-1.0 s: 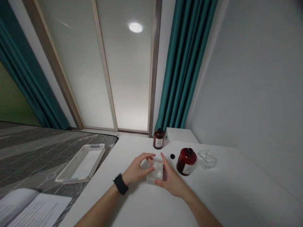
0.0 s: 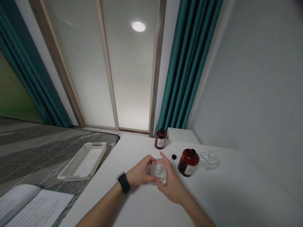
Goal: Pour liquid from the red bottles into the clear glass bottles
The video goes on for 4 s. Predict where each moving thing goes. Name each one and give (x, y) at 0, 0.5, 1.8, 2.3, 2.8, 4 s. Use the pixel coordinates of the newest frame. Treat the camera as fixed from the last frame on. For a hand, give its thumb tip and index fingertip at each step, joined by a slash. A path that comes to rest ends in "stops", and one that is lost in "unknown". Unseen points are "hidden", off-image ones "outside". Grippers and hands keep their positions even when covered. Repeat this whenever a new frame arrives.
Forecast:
clear pump top with tube: (160, 168) (161, 165) (161, 164) (167, 160) (171, 161) (178, 160)
right hand: (159, 178)/(162, 153) (160, 170)/(164, 151) (164, 174)/(163, 153) (165, 164)/(168, 150) (170, 164)/(169, 156) (175, 161)/(177, 156)

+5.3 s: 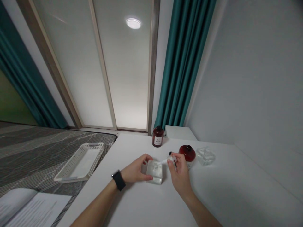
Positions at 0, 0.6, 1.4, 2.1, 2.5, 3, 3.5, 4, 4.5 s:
square clear glass bottle: (154, 172) (154, 172) (155, 170) (156, 171) (156, 171) (156, 171) (157, 171) (184, 185) (192, 191)
clear pump top with tube: (171, 160) (173, 162) (213, 161) (205, 167) stops
left hand: (152, 180)/(153, 163) (151, 180)/(153, 162) (151, 176)/(154, 161) (152, 176)/(154, 161) (152, 175)/(155, 161) (154, 179)/(155, 161) (150, 160)/(151, 157) (172, 160)/(172, 147) (191, 164)/(185, 147)
right hand: (170, 159)/(172, 155) (170, 161)/(174, 160) (210, 158)/(211, 158) (202, 166)/(203, 167) (203, 165)/(205, 164) (174, 176)/(173, 160) (158, 181)/(161, 155) (187, 195)/(183, 171) (197, 204)/(193, 178)

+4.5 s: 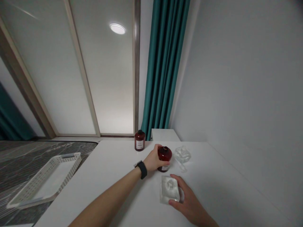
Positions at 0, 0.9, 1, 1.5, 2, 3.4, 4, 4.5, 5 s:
square clear glass bottle: (169, 190) (148, 172) (146, 171) (145, 170) (149, 171) (150, 174) (150, 175) (152, 175) (152, 173)
red bottle with white label: (164, 159) (125, 166) (125, 166) (127, 167) (128, 165) (130, 169) stops
left hand: (169, 164)/(163, 148) (129, 169)/(127, 153) (129, 169)/(126, 152) (132, 174)/(130, 155) (132, 175)/(131, 155) (133, 179)/(133, 158) (131, 179)/(133, 159) stops
right hand: (173, 202)/(170, 177) (148, 183)/(148, 163) (146, 180)/(147, 161) (146, 180)/(148, 159) (149, 179)/(151, 161) (147, 183)/(153, 156) (147, 184)/(151, 158) (148, 184)/(153, 165) (149, 181)/(152, 163)

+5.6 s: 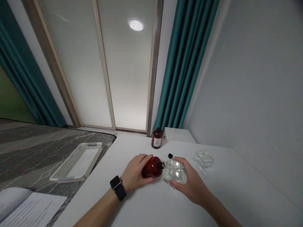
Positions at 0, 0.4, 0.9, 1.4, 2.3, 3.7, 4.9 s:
right hand: (173, 180)/(174, 160) (173, 179)/(173, 158) (173, 177)/(172, 156) (173, 176)/(171, 155) stops

